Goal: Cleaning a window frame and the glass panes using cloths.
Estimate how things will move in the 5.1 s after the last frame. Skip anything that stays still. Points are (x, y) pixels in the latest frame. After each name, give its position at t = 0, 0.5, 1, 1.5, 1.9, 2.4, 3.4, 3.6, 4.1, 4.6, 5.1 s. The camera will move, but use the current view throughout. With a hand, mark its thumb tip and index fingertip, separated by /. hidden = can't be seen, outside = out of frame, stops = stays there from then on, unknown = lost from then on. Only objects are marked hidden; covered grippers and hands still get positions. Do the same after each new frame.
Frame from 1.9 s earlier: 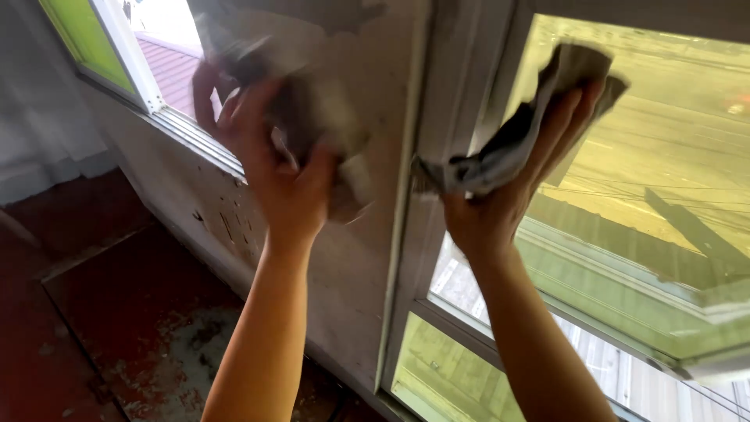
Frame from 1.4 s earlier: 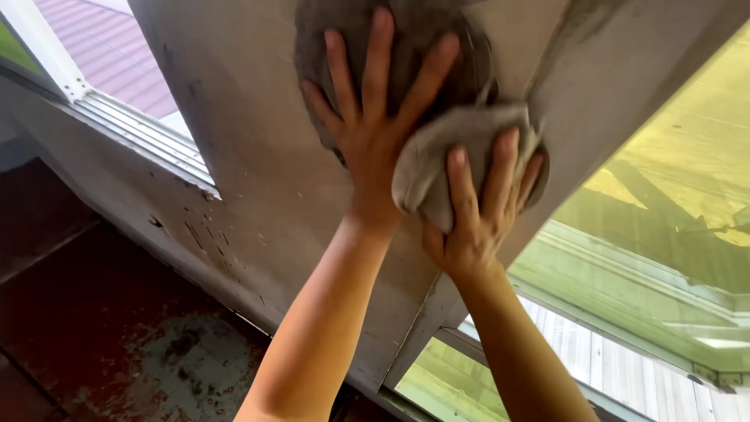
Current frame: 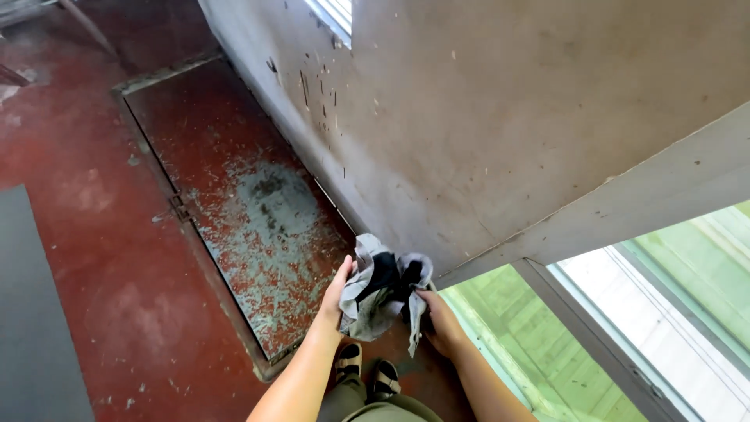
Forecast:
dark grey cleaning cloth: (369, 287) outside outside (413, 135) (337, 139) outside (307, 41) outside outside (365, 66) (325, 47)
light grey cleaning cloth: (414, 293) (685, 40) (645, 72) (484, 201) (388, 202) outside (361, 89) outside outside outside (419, 32)
left hand: (350, 259)/(376, 261) outside (564, 30)/outside (432, 164)/(438, 137) (336, 136)/(339, 114) outside (294, 17)/(303, 1) outside outside (367, 71)/(380, 45) (326, 41)/(338, 27)
right hand: (422, 292)/(407, 298) (557, 59)/(662, 18) (557, 56)/(606, 10) (439, 188)/(456, 160) (372, 216)/(368, 194) outside (353, 117)/(361, 65) outside outside (369, 2)/outside (380, 47)/(411, 9)

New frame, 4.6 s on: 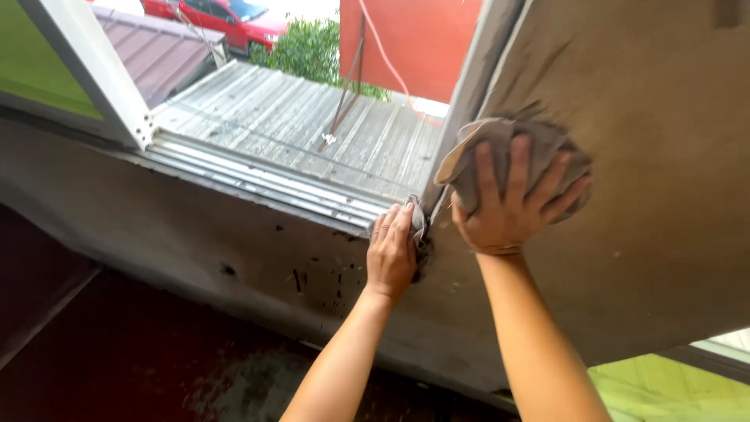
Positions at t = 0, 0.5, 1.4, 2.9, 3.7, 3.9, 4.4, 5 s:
dark grey cleaning cloth: (410, 232) (308, 220) (376, 236) (260, 209) (265, 184) (220, 166) (210, 167) (339, 222)
light grey cleaning cloth: (516, 168) (512, 201) (514, 213) (332, 215) (340, 207) (294, 192) (281, 186) (403, 237)
left hand: (416, 235)/(412, 205) (304, 214)/(312, 194) (405, 241)/(395, 219) (263, 184)/(269, 196) (296, 183)/(296, 169) (252, 167)/(257, 154) (245, 166)/(249, 154) (373, 227)/(376, 204)
right hand: (451, 200)/(474, 140) (454, 222)/(482, 182) (456, 230)/(492, 195) (316, 228)/(325, 191) (309, 217)/(324, 187) (258, 204)/(278, 171) (245, 198)/(261, 170) (381, 249)/(391, 222)

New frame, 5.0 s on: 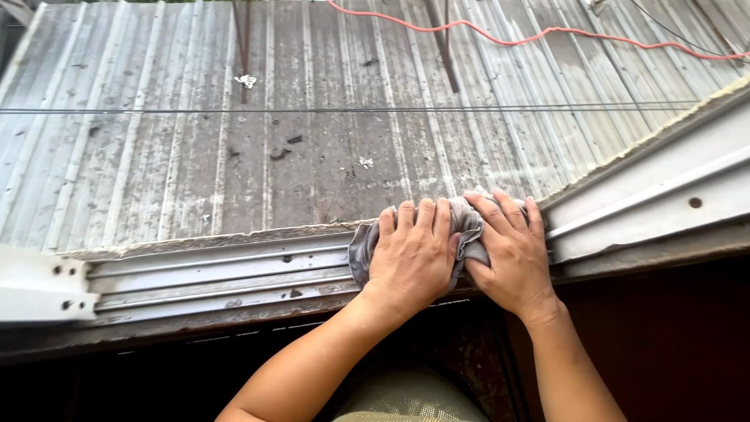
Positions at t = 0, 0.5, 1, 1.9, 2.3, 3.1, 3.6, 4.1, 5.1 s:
dark grey cleaning cloth: (404, 246) (376, 248) (187, 259) (410, 232) (290, 247) (331, 237) (415, 227) (214, 250) (416, 235)
light grey cleaning cloth: (492, 229) (472, 230) (276, 239) (487, 220) (392, 234) (425, 231) (495, 219) (321, 235) (492, 222)
left hand: (456, 238)/(440, 201) (430, 239)/(419, 200) (208, 244)/(203, 212) (460, 220)/(444, 201) (337, 235)/(327, 203) (380, 231)/(363, 200) (470, 219)/(454, 186) (255, 235)/(250, 201) (465, 226)/(455, 191)
right hand: (469, 253)/(463, 212) (445, 250)/(443, 210) (228, 278)/(234, 226) (467, 244)/(468, 197) (349, 246)/(358, 207) (392, 258)/(391, 214) (469, 234)/(476, 200) (276, 266)/(281, 224) (471, 247)/(472, 207)

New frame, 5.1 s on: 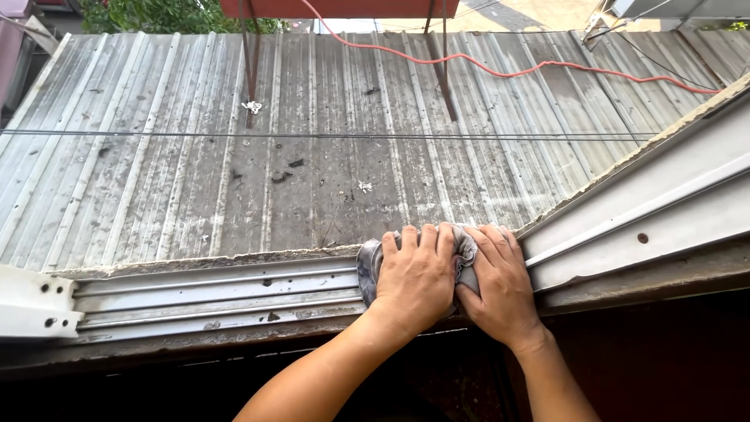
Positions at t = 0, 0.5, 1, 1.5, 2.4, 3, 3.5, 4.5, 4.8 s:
dark grey cleaning cloth: (404, 267) (298, 268) (175, 272) (337, 264) (177, 281) (96, 345) (13, 360) (14, 343) outside
light grey cleaning cloth: (480, 256) (393, 260) (270, 259) (432, 259) (285, 265) (200, 306) (185, 307) (144, 313) (149, 307)
left hand: (454, 260)/(443, 224) (342, 261)/(333, 224) (205, 263)/(197, 230) (387, 258)/(377, 222) (218, 298)/(207, 262) (146, 345)/(127, 329) outside outside outside
right hand: (459, 281)/(461, 241) (353, 278)/(362, 232) (233, 297)/(231, 250) (400, 286)/(402, 238) (265, 300)/(240, 244) (209, 365)/(158, 320) (207, 356)/(126, 323) (100, 346)/(89, 269) (111, 328)/(102, 261)

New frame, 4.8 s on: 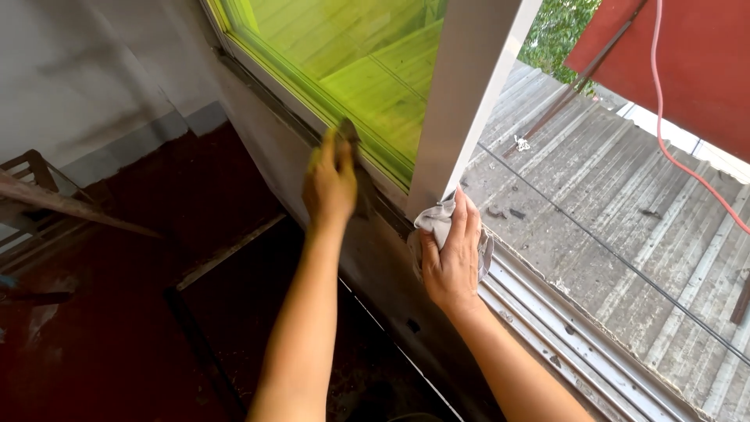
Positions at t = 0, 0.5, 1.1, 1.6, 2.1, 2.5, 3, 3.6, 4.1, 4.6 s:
dark grey cleaning cloth: (352, 166) (346, 157) (377, 180) (474, 144) (417, 142) (454, 164) (353, 185) (418, 225) (409, 230) (526, 339)
light grey cleaning cloth: (449, 237) (447, 234) (463, 187) (654, 136) (453, 203) (612, 130) (444, 200) (486, 198) (444, 223) (588, 359)
left hand: (348, 147)/(340, 131) (341, 143)/(333, 126) (375, 169)/(350, 140) (498, 166)/(515, 141) (430, 167)/(429, 123) (482, 186)/(503, 168) (365, 195)/(319, 161) (450, 260)/(440, 242) (437, 263)/(437, 234) (574, 402)/(582, 384)
right hand: (422, 227)/(456, 190) (427, 225)/(450, 193) (437, 177)/(495, 154) (682, 188)/(625, 117) (434, 192)/(486, 153) (611, 141)/(595, 103) (418, 204)/(463, 164) (469, 188)/(518, 158) (434, 216)/(473, 183) (566, 348)/(596, 314)

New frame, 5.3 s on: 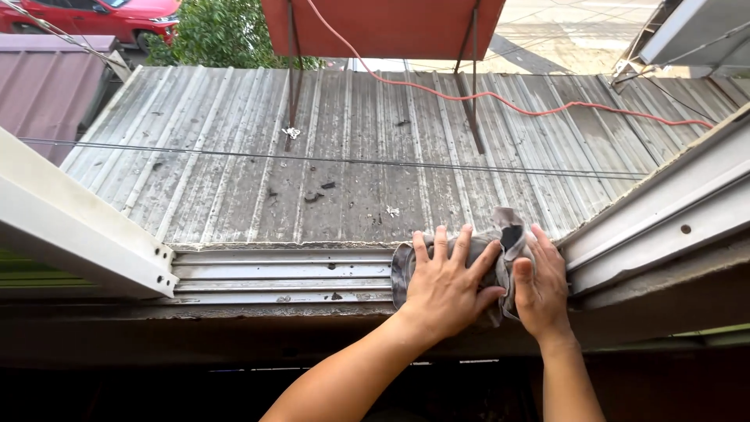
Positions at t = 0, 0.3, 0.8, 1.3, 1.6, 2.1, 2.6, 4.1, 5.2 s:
dark grey cleaning cloth: (439, 272) (434, 274) (319, 269) (213, 265) (285, 275) (445, 270) (300, 274) (341, 273) (427, 277)
light grey cleaning cloth: (516, 260) (507, 264) (400, 260) (285, 259) (359, 263) (513, 258) (368, 261) (409, 260) (497, 259)
left hand: (502, 291)/(494, 243) (501, 295)/(491, 252) (382, 289)/(374, 260) (276, 286)/(265, 265) (354, 285)/(338, 270) (519, 291)/(499, 264) (367, 290)/(363, 256) (407, 290)/(404, 257) (502, 290)/(481, 267)
right hand: (519, 261)/(501, 234) (492, 262)/(499, 236) (380, 261)/(378, 230) (258, 278)/(269, 231) (340, 279)/(349, 231) (505, 260)/(503, 233) (346, 269)/(359, 231) (386, 270)/(400, 231) (483, 265)/(484, 230)

